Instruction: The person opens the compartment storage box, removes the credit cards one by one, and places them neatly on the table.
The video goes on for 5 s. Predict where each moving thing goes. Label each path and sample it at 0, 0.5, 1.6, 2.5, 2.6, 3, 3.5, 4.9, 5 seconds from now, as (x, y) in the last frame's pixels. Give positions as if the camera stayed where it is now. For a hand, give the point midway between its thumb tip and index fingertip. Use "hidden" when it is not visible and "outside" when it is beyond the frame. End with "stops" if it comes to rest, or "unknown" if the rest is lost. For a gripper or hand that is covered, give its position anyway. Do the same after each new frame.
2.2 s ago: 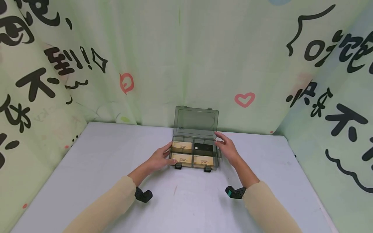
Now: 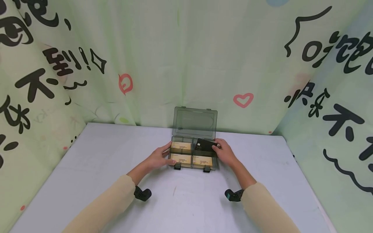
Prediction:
black credit card: (206, 146) (216, 141) (229, 152) stops
right hand: (217, 144) (226, 141) (239, 148) (235, 148) (233, 147) (228, 148) (218, 154) (214, 156) (214, 157)

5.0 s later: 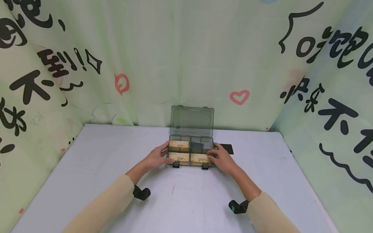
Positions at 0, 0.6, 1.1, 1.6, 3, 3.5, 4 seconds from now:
gold credit card: (200, 158) (200, 157) (200, 157) (201, 157) (222, 148) (229, 158) (225, 161)
right hand: (212, 155) (213, 154) (212, 155) (213, 154) (234, 146) (240, 154) (235, 158)

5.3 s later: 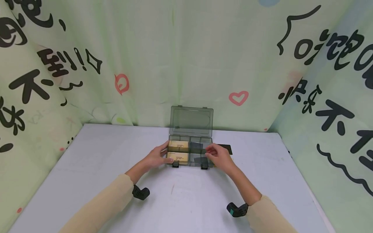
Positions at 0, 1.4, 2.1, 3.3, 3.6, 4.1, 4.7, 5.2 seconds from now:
gold credit card: (178, 157) (178, 157) (177, 157) (177, 158) (180, 154) (185, 149) (203, 149) (220, 150)
right hand: (210, 151) (190, 155) (189, 155) (187, 160) (190, 157) (198, 149) (213, 144) (231, 145)

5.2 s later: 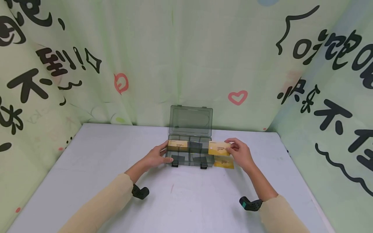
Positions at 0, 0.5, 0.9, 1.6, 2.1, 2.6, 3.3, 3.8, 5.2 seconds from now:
gold credit card: (219, 149) (238, 156) (245, 163) stops
right hand: (230, 144) (248, 151) (255, 158) (254, 160) (240, 152) (221, 146) (201, 141) (194, 141) (189, 143)

